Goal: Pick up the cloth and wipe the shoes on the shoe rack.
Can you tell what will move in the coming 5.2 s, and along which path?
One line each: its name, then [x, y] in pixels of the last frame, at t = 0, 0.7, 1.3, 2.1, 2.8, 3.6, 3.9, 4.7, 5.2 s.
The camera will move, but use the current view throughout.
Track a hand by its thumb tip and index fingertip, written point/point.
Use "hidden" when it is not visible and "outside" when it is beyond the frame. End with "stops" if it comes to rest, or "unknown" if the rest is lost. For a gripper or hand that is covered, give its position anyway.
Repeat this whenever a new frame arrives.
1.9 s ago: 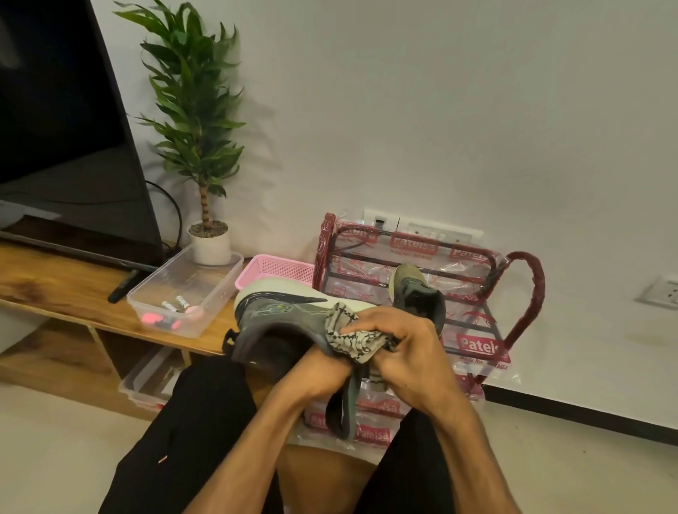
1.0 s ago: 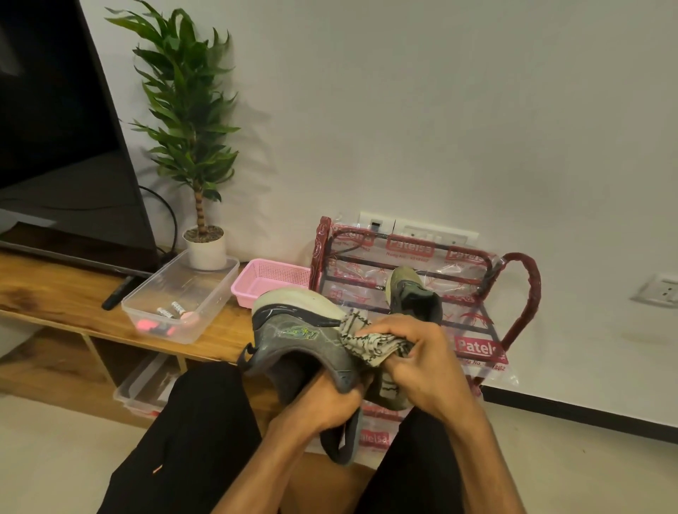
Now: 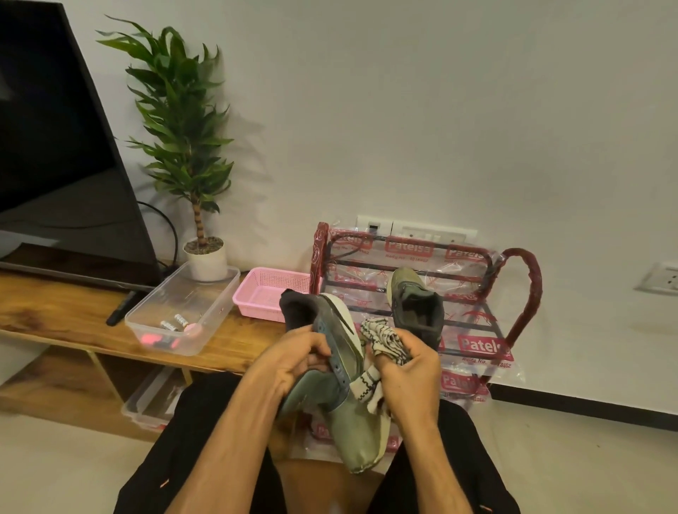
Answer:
grey-green sneaker: [341, 376] [334, 329] [352, 302] [340, 322] [322, 314] [345, 379] [342, 367] [322, 322] [328, 346]
checked cloth: [379, 352] [348, 348] [354, 334] [348, 350] [337, 320] [359, 328] [340, 349] [329, 350] [349, 336]
left hand: [322, 356]/[336, 340] [323, 307]/[346, 314] [343, 309]/[367, 317] [329, 316]/[350, 318] [325, 322]/[343, 321] [334, 325]/[350, 330] [327, 329]/[348, 332] [312, 323]/[334, 329] [310, 307]/[331, 304]
right hand: [374, 353]/[370, 331] [353, 361]/[347, 323] [359, 345]/[351, 314] [351, 358]/[341, 332] [341, 325]/[332, 307] [362, 330]/[352, 309] [345, 353]/[332, 339] [331, 358]/[318, 335] [351, 340]/[344, 314]

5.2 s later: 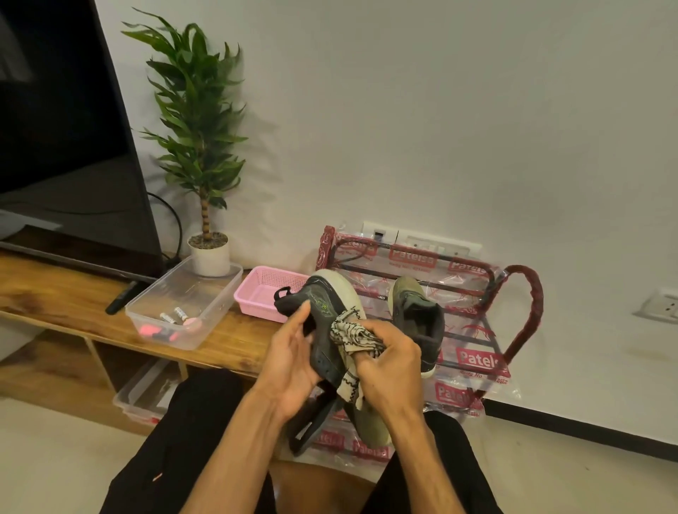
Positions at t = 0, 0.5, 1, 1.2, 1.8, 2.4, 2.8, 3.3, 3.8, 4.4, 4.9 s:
grey-green sneaker: [331, 350] [321, 366] [332, 360] [346, 387] [332, 394] [350, 398] [344, 403] [343, 395] [359, 367] [361, 375] [306, 361]
checked cloth: [352, 341] [343, 344] [351, 327] [364, 316] [358, 339] [384, 310] [378, 318] [379, 315] [407, 308] [383, 297] [384, 325]
left hand: [315, 310]/[336, 308] [313, 296]/[334, 306] [319, 289]/[337, 300] [326, 304]/[347, 311] [342, 298]/[361, 315] [357, 316]/[375, 322] [355, 325]/[368, 340] [355, 315]/[372, 328] [337, 299]/[350, 308] [363, 319]/[392, 330] [366, 332]/[383, 347]
right hand: [354, 345]/[349, 319] [345, 349]/[339, 322] [354, 333]/[351, 305] [365, 320]/[368, 293] [363, 346]/[363, 317] [385, 318]/[384, 296] [379, 323]/[377, 304] [383, 320]/[383, 294] [400, 312]/[414, 282] [385, 305]/[383, 279] [386, 329]/[386, 303]

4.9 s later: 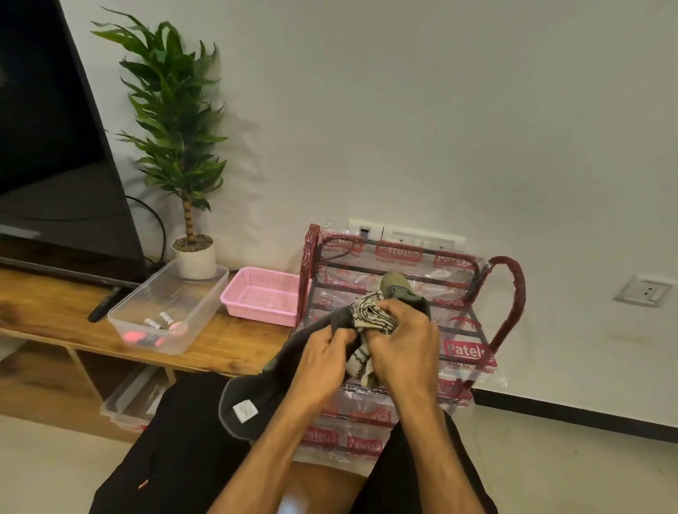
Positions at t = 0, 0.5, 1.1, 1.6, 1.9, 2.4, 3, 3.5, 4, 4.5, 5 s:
grey-green sneaker: [291, 360] [334, 387] [337, 389] [333, 353] [343, 369] [351, 383] [342, 391] [336, 350] [289, 354] [286, 345] [327, 336]
checked cloth: [369, 320] [356, 320] [352, 312] [364, 304] [367, 305] [363, 294] [346, 308] [385, 329] [391, 318] [384, 313] [362, 355]
left hand: [350, 328]/[368, 342] [336, 304]/[361, 311] [333, 307]/[359, 310] [321, 295]/[340, 296] [316, 295]/[337, 296] [328, 299]/[342, 303] [330, 310]/[352, 308] [338, 308]/[348, 303] [369, 343]/[363, 359] [365, 351]/[362, 363] [300, 280]/[313, 278]
right hand: [371, 324]/[369, 299] [352, 322]/[359, 302] [349, 311]/[352, 304] [367, 310]/[363, 294] [369, 314]/[366, 287] [364, 300]/[362, 280] [346, 311]/[345, 285] [377, 326]/[382, 308] [382, 315]/[386, 294] [377, 316]/[374, 296] [359, 356]/[357, 331]

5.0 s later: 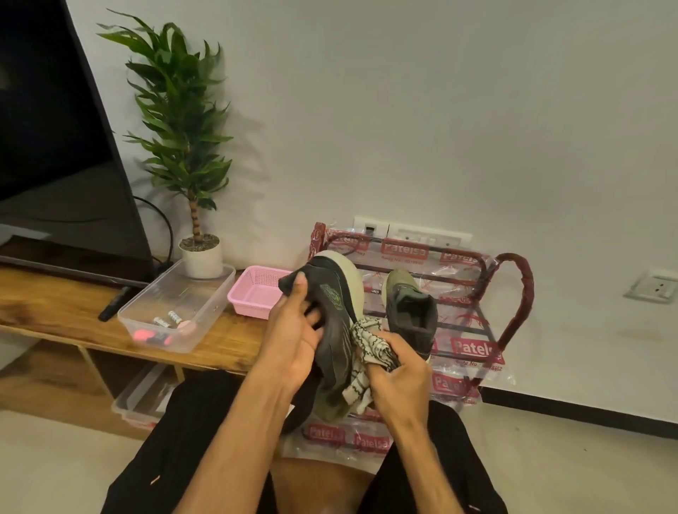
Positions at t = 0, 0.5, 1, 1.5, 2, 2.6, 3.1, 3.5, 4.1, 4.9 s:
grey-green sneaker: [334, 334] [324, 330] [313, 321] [335, 310] [330, 315] [339, 325] [346, 307] [346, 287] [352, 289] [354, 296]
checked cloth: [369, 352] [368, 369] [364, 430] [341, 402] [350, 327] [367, 318] [359, 315] [370, 319] [361, 361] [369, 353]
left hand: [307, 278]/[319, 276] [265, 286]/[290, 283] [235, 298]/[259, 294] [258, 290]/[281, 287] [290, 325]/[312, 322] [323, 364]/[311, 334] [322, 351]/[327, 347] [333, 318]/[339, 328] [339, 299]/[320, 293] [340, 279]/[354, 269]
right hand: [365, 353]/[363, 328] [366, 370]/[358, 350] [345, 434]/[350, 354] [341, 403]/[325, 348] [351, 316]/[341, 293] [361, 310]/[341, 292] [359, 295]/[339, 274] [371, 296]/[351, 255] [348, 333]/[351, 311] [361, 322]/[371, 292]

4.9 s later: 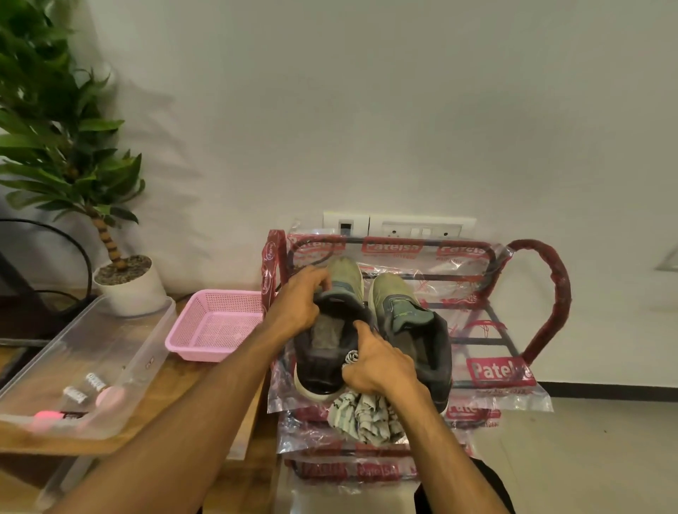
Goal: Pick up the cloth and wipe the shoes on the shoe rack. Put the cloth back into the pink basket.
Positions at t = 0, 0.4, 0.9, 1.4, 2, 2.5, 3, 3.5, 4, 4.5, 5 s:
checked cloth: [363, 411] [361, 412] [358, 422] [353, 415] [356, 402] [443, 412] [448, 425] [473, 436] [348, 411] [175, 372] [189, 333]
left hand: [312, 305]/[330, 290] [317, 302]/[335, 292] [307, 313]/[322, 285] [311, 301]/[304, 279] [317, 320]/[311, 314] [325, 344]/[320, 344] [333, 348]/[331, 350] [323, 347]/[320, 350] [325, 378]/[338, 374] [171, 359]/[189, 344] [173, 340]/[179, 325]
right hand: [347, 369]/[356, 318] [345, 374]/[351, 316] [350, 389]/[347, 320] [347, 382]/[342, 308] [359, 364]/[355, 307] [436, 378]/[441, 359] [433, 399]/[423, 394] [458, 394]/[460, 394] [334, 381]/[362, 350] [169, 341]/[195, 322] [212, 330]/[210, 308]

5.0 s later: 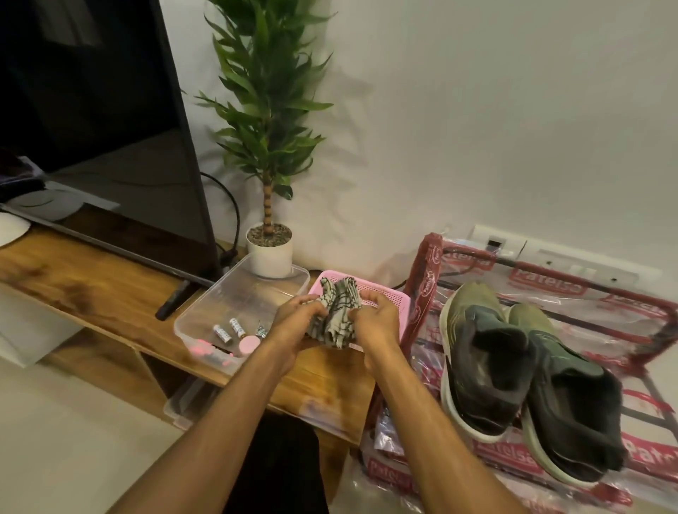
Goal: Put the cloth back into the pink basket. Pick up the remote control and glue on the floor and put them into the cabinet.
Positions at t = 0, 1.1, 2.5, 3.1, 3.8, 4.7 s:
left hand: [324, 315]/[327, 302] [326, 324]/[330, 314] [352, 360]/[351, 359] [514, 408]/[521, 425] outside outside
right hand: [356, 316]/[357, 294] [355, 306]/[364, 296] [364, 341]/[354, 341] [533, 406]/[520, 399] outside outside

